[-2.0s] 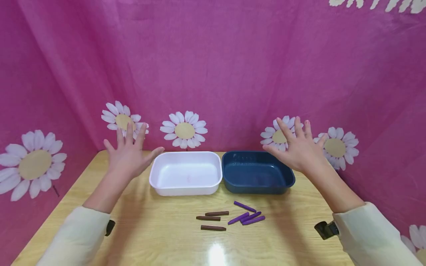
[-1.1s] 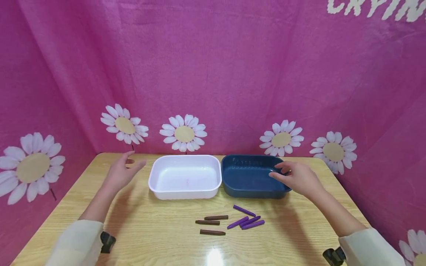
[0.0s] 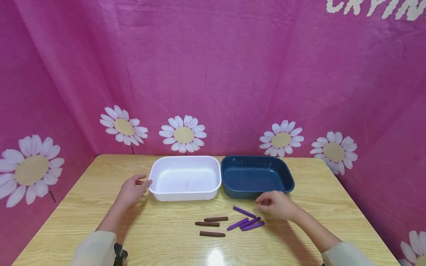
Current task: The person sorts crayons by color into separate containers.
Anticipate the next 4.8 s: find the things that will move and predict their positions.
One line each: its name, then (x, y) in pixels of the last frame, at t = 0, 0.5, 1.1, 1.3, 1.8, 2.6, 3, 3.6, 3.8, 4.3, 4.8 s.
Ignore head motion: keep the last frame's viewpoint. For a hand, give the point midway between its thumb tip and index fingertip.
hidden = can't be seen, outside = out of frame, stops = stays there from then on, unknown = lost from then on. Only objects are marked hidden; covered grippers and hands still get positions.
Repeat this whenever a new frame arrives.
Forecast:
purple crayon: (244, 212) (242, 211) (243, 210) (243, 210) (242, 207) (238, 200) (232, 192) (219, 185) (215, 184) (207, 183) (198, 182)
right hand: (257, 203) (249, 209) (248, 210) (250, 208) (249, 206) (245, 198) (239, 192) (227, 185) (223, 184) (215, 182) (207, 181)

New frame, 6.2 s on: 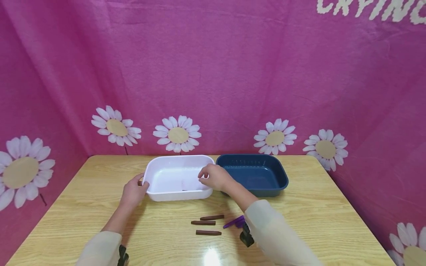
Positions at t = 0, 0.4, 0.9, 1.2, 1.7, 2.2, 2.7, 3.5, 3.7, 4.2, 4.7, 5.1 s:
purple crayon: (234, 222) (234, 222) (234, 222) (234, 222) (234, 222) (234, 222) (234, 222) (232, 223) (232, 223) (232, 217) (230, 210) (225, 203)
right hand: (203, 177) (208, 178) (216, 182) (219, 186) (225, 192) (230, 202) (233, 217) (233, 220) (232, 219) (233, 214) (232, 208) (228, 202)

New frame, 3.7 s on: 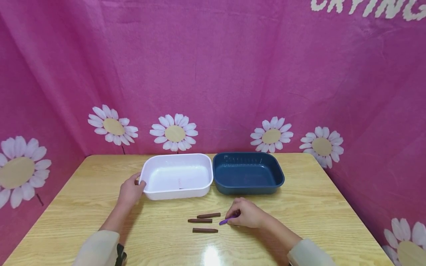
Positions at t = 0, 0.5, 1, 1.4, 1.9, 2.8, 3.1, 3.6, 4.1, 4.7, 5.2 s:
purple crayon: (228, 220) (228, 214) (226, 207) (221, 201) (213, 192) (199, 184) (196, 184) (192, 184) (188, 183) (188, 183) (186, 187)
right hand: (229, 217) (229, 211) (228, 206) (224, 199) (217, 192) (204, 183) (201, 182) (197, 182) (194, 182) stops

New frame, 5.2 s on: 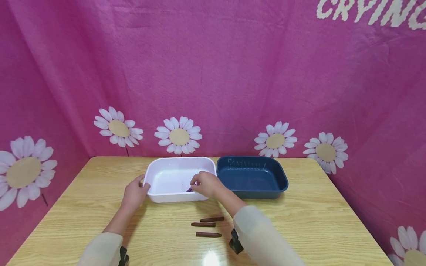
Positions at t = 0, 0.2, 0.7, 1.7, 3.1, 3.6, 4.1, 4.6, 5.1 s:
right hand: (195, 184) (197, 182) (206, 179) (219, 188) (244, 207) (253, 212) stops

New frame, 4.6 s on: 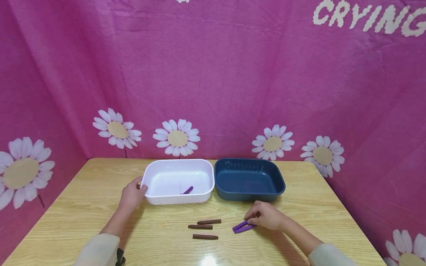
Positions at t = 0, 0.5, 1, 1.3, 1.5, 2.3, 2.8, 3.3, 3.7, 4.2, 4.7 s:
purple crayon: (242, 225) (241, 222) (239, 216) (238, 214) (236, 211) (230, 205) (223, 199) (216, 195) (214, 192) (210, 186) (208, 185)
right hand: (248, 217) (248, 216) (247, 211) (246, 209) (245, 207) (238, 202) (232, 196) (225, 192) (223, 189) (220, 185) (217, 183)

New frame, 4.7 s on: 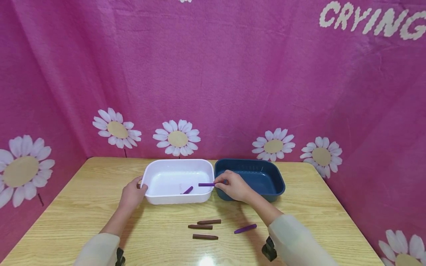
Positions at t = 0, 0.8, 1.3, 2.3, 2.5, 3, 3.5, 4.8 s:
purple crayon: (208, 185) (204, 182) (198, 180) (192, 179) (190, 179) (188, 179) (185, 181) (181, 185)
right hand: (217, 183) (213, 180) (208, 178) (202, 177) (200, 178) (198, 178) (195, 179) (200, 176)

